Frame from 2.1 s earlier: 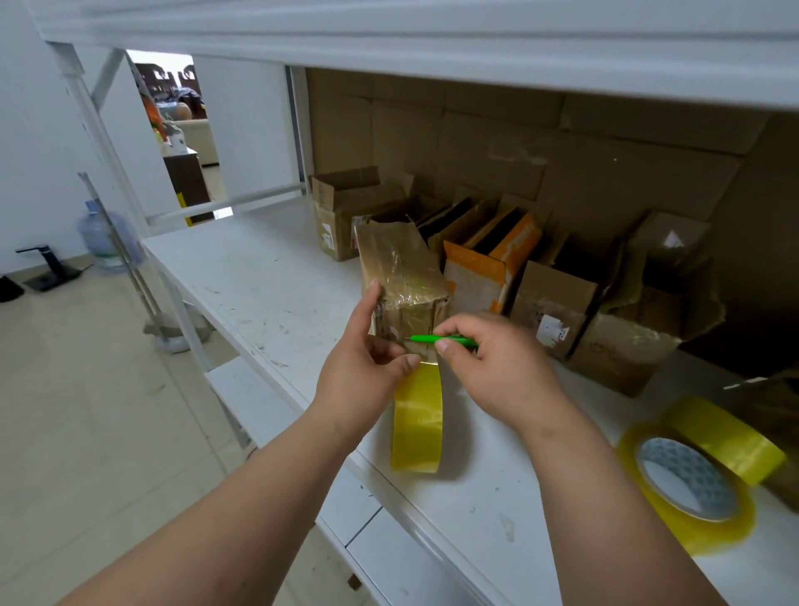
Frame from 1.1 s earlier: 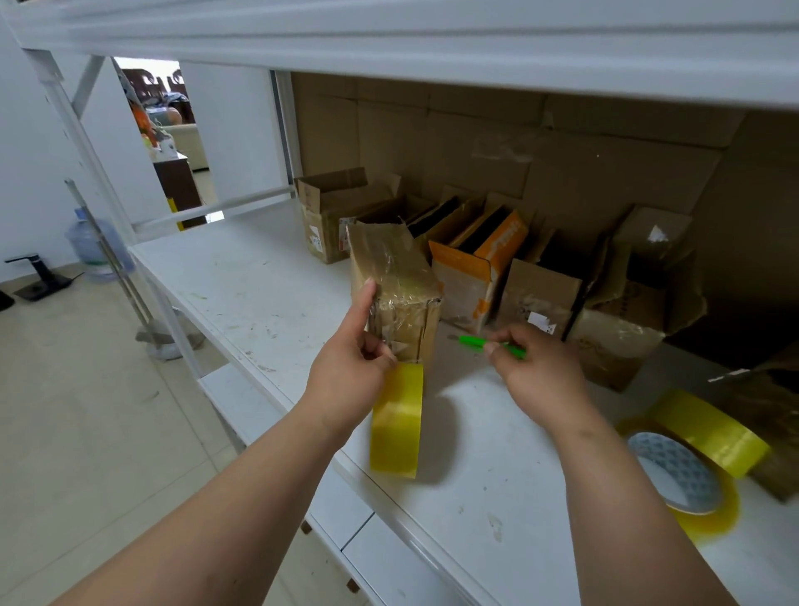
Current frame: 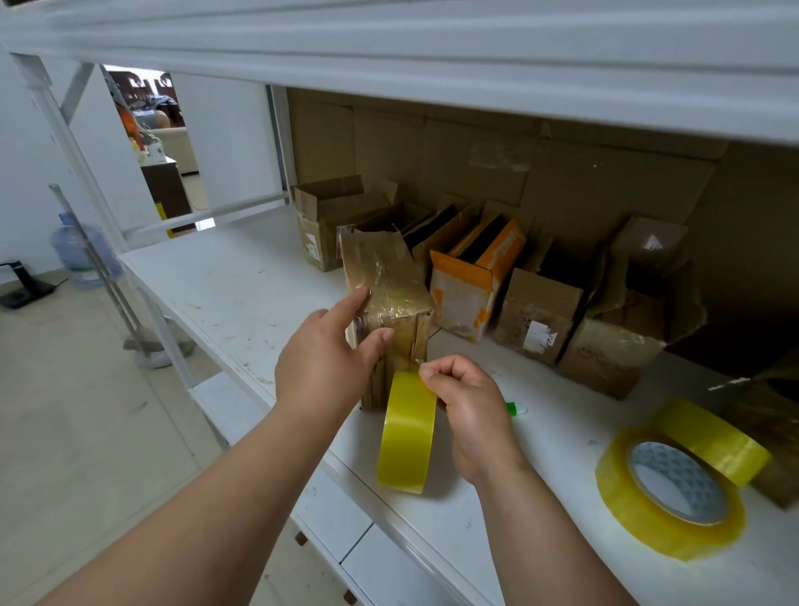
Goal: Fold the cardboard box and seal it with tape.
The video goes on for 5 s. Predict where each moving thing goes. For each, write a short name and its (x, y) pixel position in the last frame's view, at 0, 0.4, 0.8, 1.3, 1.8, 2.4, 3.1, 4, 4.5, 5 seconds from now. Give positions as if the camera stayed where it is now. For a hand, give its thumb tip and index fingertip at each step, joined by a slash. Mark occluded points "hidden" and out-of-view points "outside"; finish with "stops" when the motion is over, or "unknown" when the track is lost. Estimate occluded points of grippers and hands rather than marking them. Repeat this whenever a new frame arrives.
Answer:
brown cardboard box with white labels: (390, 310) (388, 310) (378, 284) (371, 276) (371, 276) (371, 276) (371, 276) (371, 302) (329, 293) (328, 298)
yellow packing tape roll: (407, 431) (416, 428) (421, 412) (413, 409) (406, 364) (515, 334) (493, 319) (451, 359) (364, 364) (342, 376)
left hand: (389, 325)/(360, 279) (397, 342)/(367, 289) (397, 326)/(398, 297) (398, 323)/(384, 337) (355, 286)/(341, 312) (301, 273)/(300, 289) (315, 312)/(316, 322) (361, 296)/(352, 314) (298, 288)/(287, 274) (314, 298)/(287, 260)
right hand: (420, 371)/(420, 377) (415, 370)/(416, 377) (418, 350)/(420, 358) (403, 357)/(405, 327) (446, 403)/(432, 375) (537, 285)/(511, 282) (480, 264)/(473, 273) (440, 299)/(439, 306) (374, 336)/(370, 319) (366, 370)/(358, 345)

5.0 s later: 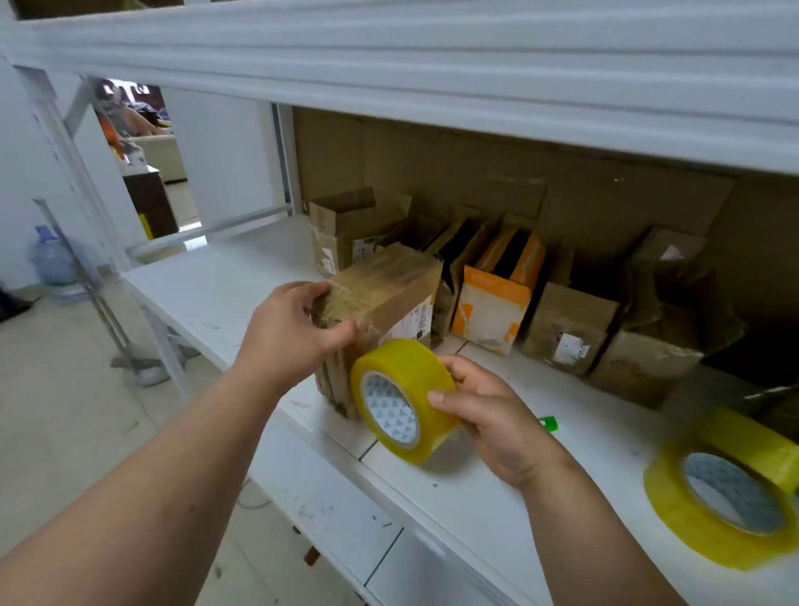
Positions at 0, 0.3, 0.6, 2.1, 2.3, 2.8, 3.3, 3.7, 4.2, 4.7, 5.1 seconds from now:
yellow packing tape roll: (402, 401) (392, 427) (389, 426) (399, 426) (400, 427) (397, 423) (396, 420) (397, 422) (393, 426) (395, 426) (387, 425)
green utility knife: (547, 425) (547, 425) (547, 425) (407, 360) (393, 361) (383, 352) (448, 379) hidden hidden hidden hidden
left hand: (364, 319)/(327, 280) (361, 318)/(320, 269) (354, 344)/(304, 324) (380, 383)/(367, 369) (380, 380)/(367, 368) (369, 379)/(367, 370) (369, 379)/(367, 372) (374, 377)/(369, 371) (343, 320)/(297, 279) (366, 329)/(355, 281) (337, 330)/(341, 282)
right hand: (430, 395)/(412, 368) (400, 412)/(393, 395) (395, 406)/(391, 388) (393, 349)/(382, 337) (380, 352)/(372, 341) (385, 342)/(387, 352) (447, 383)/(440, 369) (375, 362)/(370, 360) (372, 365)/(375, 368) (385, 367)/(387, 370) (378, 365)/(380, 372)

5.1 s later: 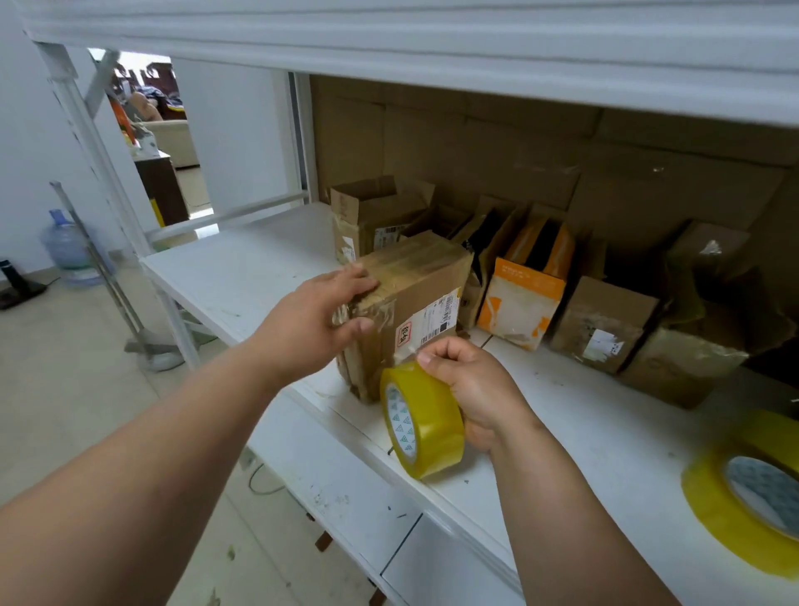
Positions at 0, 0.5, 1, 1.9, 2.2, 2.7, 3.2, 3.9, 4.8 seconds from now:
brown cardboard box with white labels: (403, 311) (397, 311) (385, 319) (358, 321) (337, 322) (310, 309) (298, 300) (254, 306) (348, 265)
yellow packing tape roll: (422, 420) (401, 420) (433, 390) (393, 396) (388, 393) (302, 382) (295, 375) (291, 403) (331, 362)
left hand: (371, 321)/(374, 272) (374, 304)/(382, 274) (324, 308)/(342, 263) (383, 260)/(347, 255) (353, 277)/(343, 241) (318, 272)/(325, 259) (280, 271)/(304, 257) (228, 249)/(188, 211) (314, 271)/(343, 228)
right hand: (411, 358)/(415, 366) (407, 357)/(407, 361) (444, 328)/(444, 333) (391, 342)/(402, 338) (399, 342)/(400, 340) (324, 334)/(329, 335) (311, 324)/(318, 323) (303, 336)/(298, 340) (348, 314)/(343, 310)

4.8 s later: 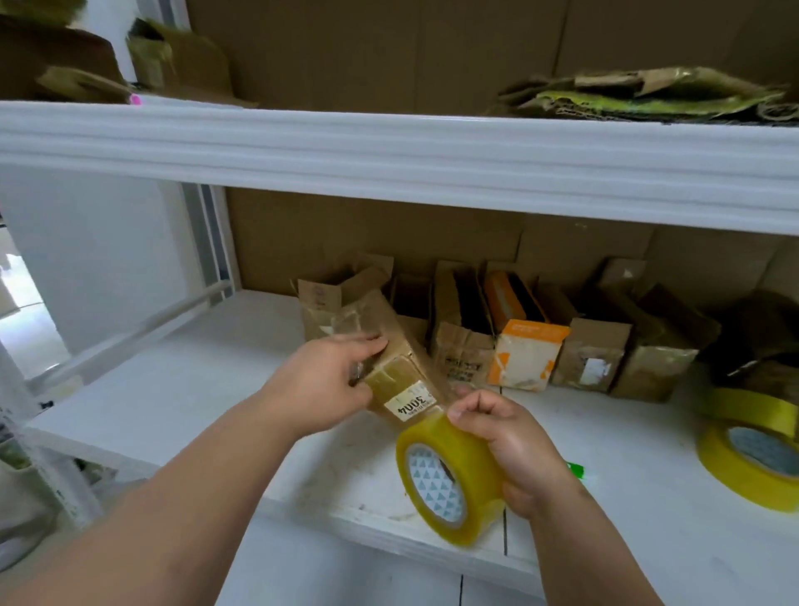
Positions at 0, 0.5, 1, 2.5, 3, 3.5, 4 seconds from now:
brown cardboard box with white labels: (390, 362) (377, 381) (369, 363) (380, 376) stops
yellow packing tape roll: (449, 480) (413, 492) (381, 472) (473, 416) (507, 381) (486, 390) (461, 410)
left hand: (371, 381)/(387, 326) (362, 388)/(373, 347) (349, 370)/(356, 342) (359, 320)/(363, 333) (333, 310)/(332, 319) (321, 323)/(322, 338) (324, 357)/(321, 368)
right hand: (438, 418)/(442, 417) (403, 435)/(408, 430) (377, 404)/(381, 405) (511, 388)/(475, 389) (527, 351)/(500, 341) (477, 347)/(475, 350) (436, 354)/(445, 377)

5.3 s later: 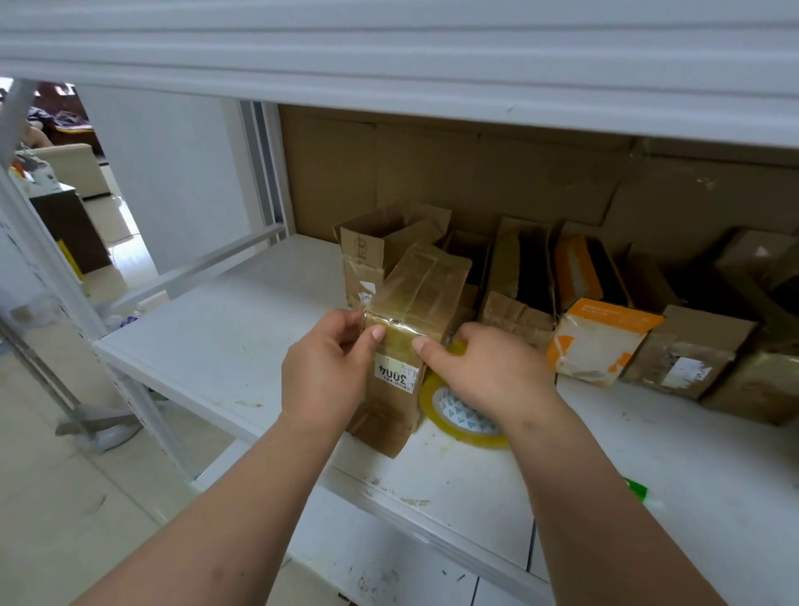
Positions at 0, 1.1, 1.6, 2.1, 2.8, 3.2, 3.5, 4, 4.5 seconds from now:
brown cardboard box with white labels: (406, 340) (412, 338) (401, 314) (388, 321) (390, 327) (385, 320) (384, 322) (396, 315) (396, 315)
yellow packing tape roll: (462, 406) (469, 409) (414, 403) (369, 401) (341, 403) (336, 399) (338, 415) (340, 408) (346, 402)
left hand: (374, 323)/(369, 317) (364, 320)/(368, 304) (401, 339)/(323, 286) (367, 324)/(340, 291) (336, 327)/(330, 276) (340, 308)/(338, 275) (341, 308)/(315, 278) (332, 347)/(322, 303) (322, 342)/(309, 340)
right hand: (413, 332)/(448, 351) (447, 341)/(451, 354) (405, 351)/(400, 325) (381, 399)/(372, 377) (345, 395)/(336, 385) (339, 386)/(333, 386) (344, 391)/(342, 393) (338, 374)/(335, 395) (550, 456)/(546, 432)

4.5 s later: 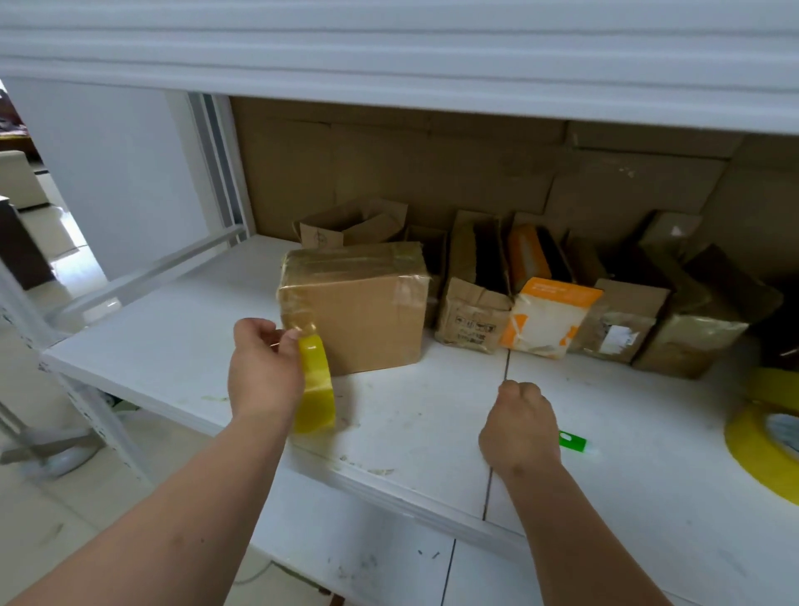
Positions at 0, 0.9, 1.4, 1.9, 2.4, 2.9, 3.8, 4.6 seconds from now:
yellow packing tape roll: (312, 385) (307, 384) (298, 381) (297, 385) (302, 381) (304, 384) (310, 392) (311, 425)
green utility knife: (569, 441) (383, 351) (315, 319) (302, 318) (376, 339) (381, 357) (393, 400) hidden
left hand: (286, 328)/(273, 328) (306, 330)/(264, 313) (303, 332)/(292, 326) (305, 331)/(301, 328) (297, 324)/(303, 330) (298, 330)/(307, 329) (303, 334)/(298, 316) (318, 356)/(323, 362)
right hand: (503, 420)/(500, 400) (374, 352)/(367, 345) (309, 317)/(303, 308) (299, 315)/(295, 312) (376, 337)/(369, 331) (340, 332)/(336, 330) (330, 328)/(319, 336) (331, 352)/(324, 340)

